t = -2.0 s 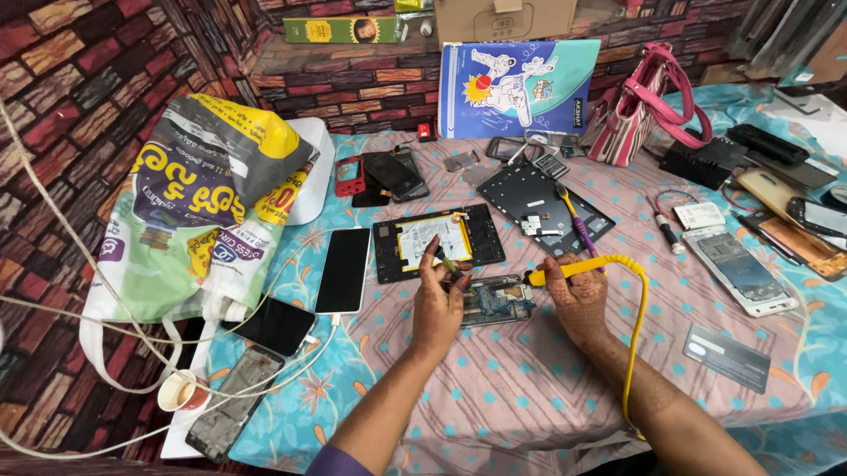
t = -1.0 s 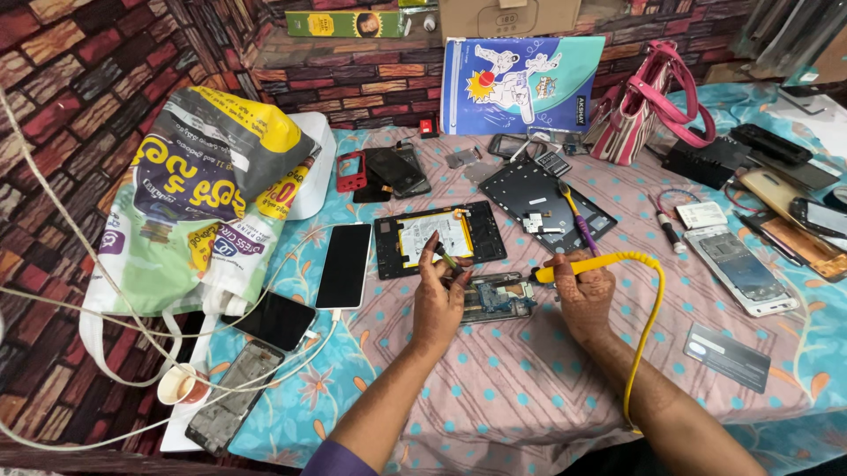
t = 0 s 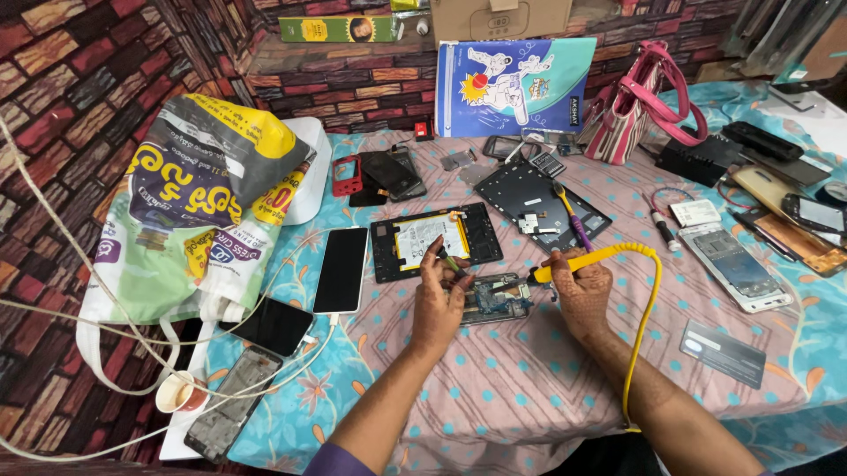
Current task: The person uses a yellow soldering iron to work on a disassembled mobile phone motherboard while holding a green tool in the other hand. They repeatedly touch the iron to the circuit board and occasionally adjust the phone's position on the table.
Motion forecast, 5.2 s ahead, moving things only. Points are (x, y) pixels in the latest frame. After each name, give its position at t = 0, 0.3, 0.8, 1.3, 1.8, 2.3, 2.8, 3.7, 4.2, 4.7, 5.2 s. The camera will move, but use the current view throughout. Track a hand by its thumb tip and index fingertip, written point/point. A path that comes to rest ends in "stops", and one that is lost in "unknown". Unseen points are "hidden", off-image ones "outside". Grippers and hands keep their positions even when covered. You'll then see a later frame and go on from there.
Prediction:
yellow soldering iron: (564, 267) (566, 271) (569, 269) (564, 271) (567, 272) (571, 271) (569, 271) (568, 273) (568, 272) (582, 263) (574, 245)
right hand: (555, 258)/(548, 264) (560, 263)/(552, 266) (564, 264)/(555, 266) (557, 266)/(547, 268) (562, 266)/(553, 267) (567, 265)/(558, 266) (566, 265)/(557, 267) (563, 267)/(554, 268) (563, 268)/(553, 270) (583, 254)/(572, 258) (574, 244)/(563, 232)

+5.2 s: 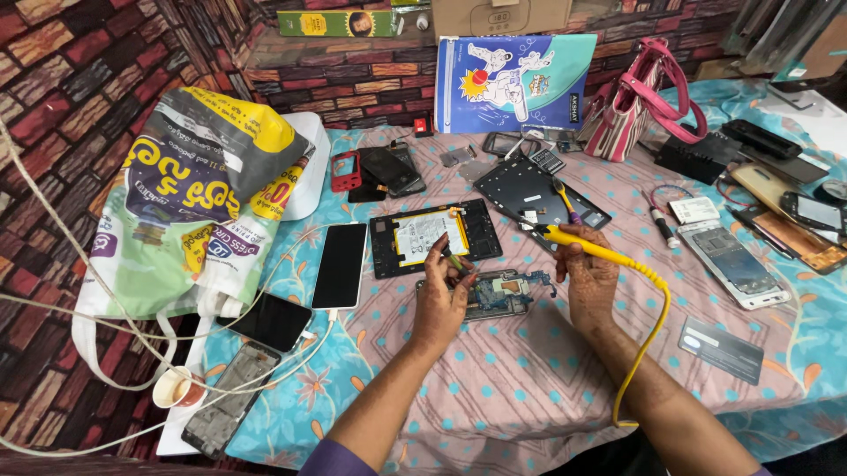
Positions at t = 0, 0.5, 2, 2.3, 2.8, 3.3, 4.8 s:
yellow soldering iron: (574, 242) (565, 259) (585, 282) stops
right hand: (574, 241)/(563, 229) (556, 259)/(544, 248) (594, 279)/(577, 277) (595, 283)/(573, 277) (588, 280)/(572, 277) (585, 267)/(579, 266) (580, 268)/(574, 274)

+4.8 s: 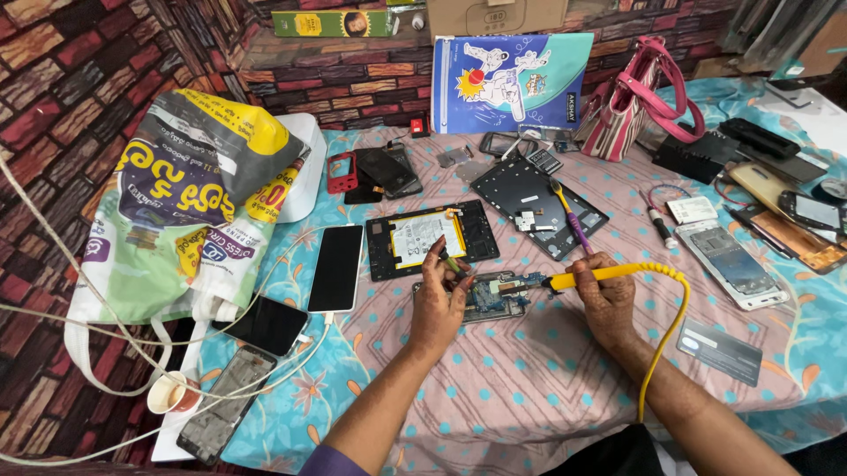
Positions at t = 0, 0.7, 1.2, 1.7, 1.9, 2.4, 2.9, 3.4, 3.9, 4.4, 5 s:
yellow soldering iron: (581, 278) (576, 276) (577, 275) (583, 274) (580, 275) (579, 277) (578, 275) (577, 273) (586, 269) (585, 259) (582, 272)
right hand: (578, 268)/(571, 274) (573, 267)/(566, 273) (575, 265)/(567, 273) (584, 260)/(573, 270) (579, 263)/(571, 274) (578, 264)/(570, 274) (576, 263)/(570, 273) (575, 262)/(567, 271) (592, 257)/(581, 263) (583, 260)/(581, 250) (576, 273)/(582, 268)

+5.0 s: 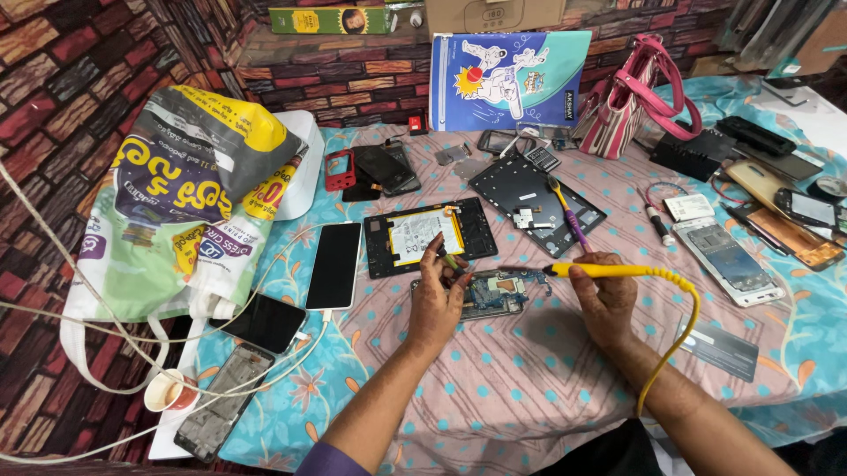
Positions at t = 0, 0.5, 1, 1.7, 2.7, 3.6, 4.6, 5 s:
yellow soldering iron: (582, 270) (582, 273) (581, 272) (576, 272) (583, 275) (567, 306) (567, 310) (582, 278)
right hand: (576, 271)/(582, 266) (572, 270)/(574, 270) (569, 270)/(572, 273) (563, 272)/(565, 269) (572, 273)/(578, 272) (550, 301)/(556, 300) (553, 303)/(561, 300) (572, 273)/(576, 274)

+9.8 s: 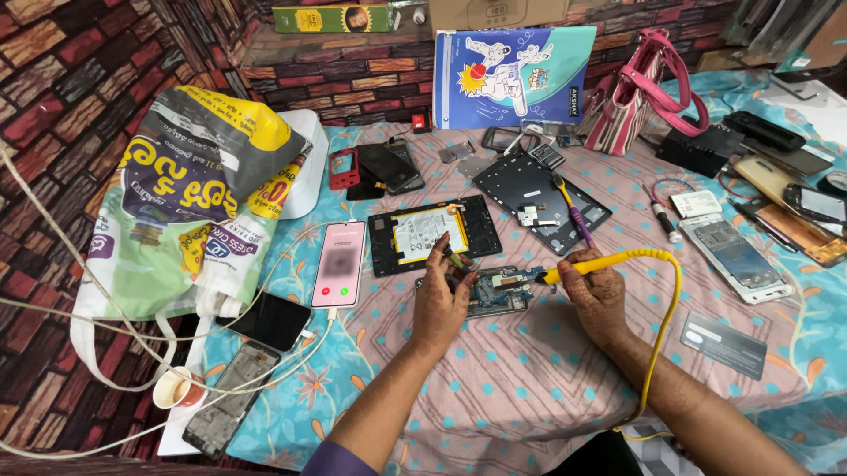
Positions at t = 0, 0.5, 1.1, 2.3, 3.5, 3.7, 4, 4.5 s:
yellow soldering iron: (574, 270) (577, 272) (584, 269) stops
green and black tweezers: (455, 260) (456, 260) (457, 261) (439, 253) (434, 277) stops
left hand: (472, 277)/(445, 233) (471, 277)/(445, 233) (473, 277)/(444, 235) (426, 259)/(416, 260) (303, 269)/(300, 246) (317, 270)/(318, 253) (334, 276)/(332, 249) (304, 291)/(308, 262)
right hand: (564, 267)/(563, 269) (566, 269)/(566, 271) (578, 264)/(579, 264) (587, 256)/(585, 260) (583, 257)/(583, 261) stops

